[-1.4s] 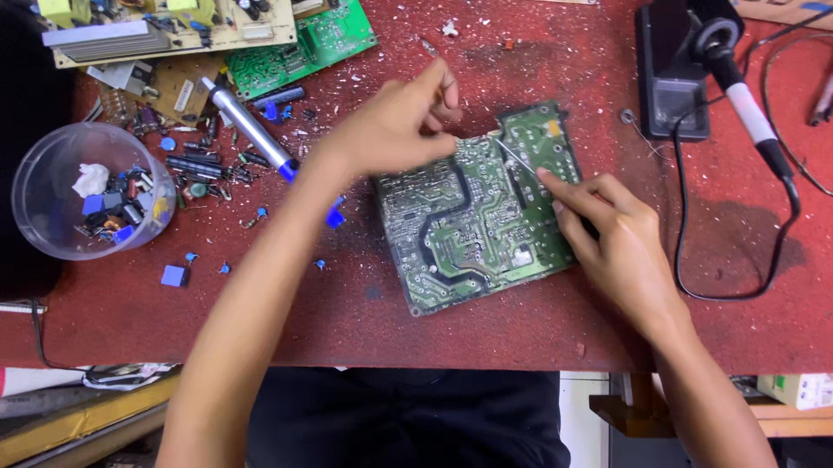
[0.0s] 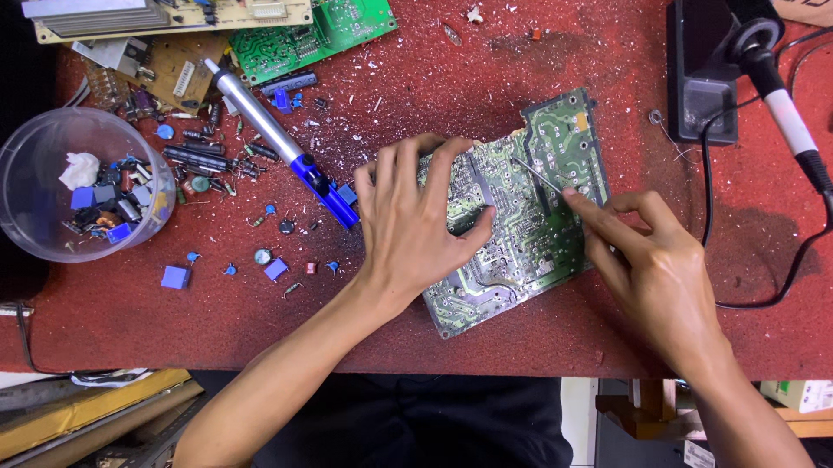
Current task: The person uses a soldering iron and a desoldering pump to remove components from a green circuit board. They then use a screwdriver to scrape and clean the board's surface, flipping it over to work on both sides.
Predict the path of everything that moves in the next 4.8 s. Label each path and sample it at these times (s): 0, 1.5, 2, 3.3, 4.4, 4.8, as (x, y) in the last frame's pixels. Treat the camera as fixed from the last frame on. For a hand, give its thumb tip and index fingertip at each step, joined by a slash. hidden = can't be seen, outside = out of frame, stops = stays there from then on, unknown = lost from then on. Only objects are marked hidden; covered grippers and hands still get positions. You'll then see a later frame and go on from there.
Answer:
large green circuit board: (508, 214) (495, 216) (494, 207) (487, 205) (479, 203) (479, 203)
black and yellow screwdriver: (566, 195) (552, 186) (550, 180) (529, 165) (534, 168) (520, 160)
left hand: (491, 204)/(463, 147) (501, 209)/(456, 155) (539, 304)/(552, 258) (532, 298)/(550, 259) (535, 295)/(546, 252) (533, 292)/(546, 253)
right hand: (588, 233)/(570, 195) (579, 222)/(553, 181) (579, 216)/(552, 177) (546, 196)/(546, 187) (572, 189)/(541, 166) (564, 194)/(533, 182)

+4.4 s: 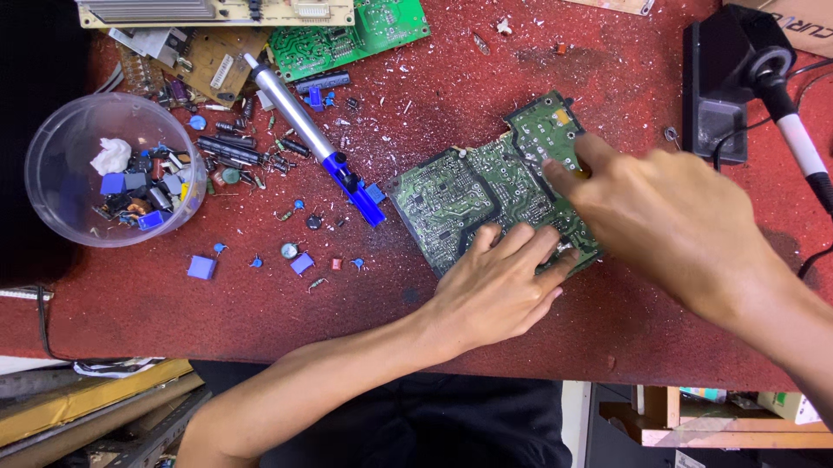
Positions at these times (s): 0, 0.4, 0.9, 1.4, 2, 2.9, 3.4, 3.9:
black and yellow screwdriver: (570, 172) (558, 163) (572, 85) (510, 73) (502, 53) (420, 49) stops
black and white soldering iron: (786, 117) (786, 117) (786, 117) (786, 117) outside (661, 120) stops
left hand: (559, 295)/(572, 254) (558, 293)/(571, 255) (536, 301)/(560, 259) (511, 306)/(527, 277) (454, 88)/(467, 62) (359, 84)/(342, 73) (370, 98)/(353, 92) (351, 118)/(349, 109)
right hand: (603, 194)/(572, 171) (596, 199)/(564, 186) (569, 128)/(576, 61) (745, 173)/(801, 165) outside (689, 103)/(676, 116) (678, 105)/(666, 112) (679, 108)/(669, 113)

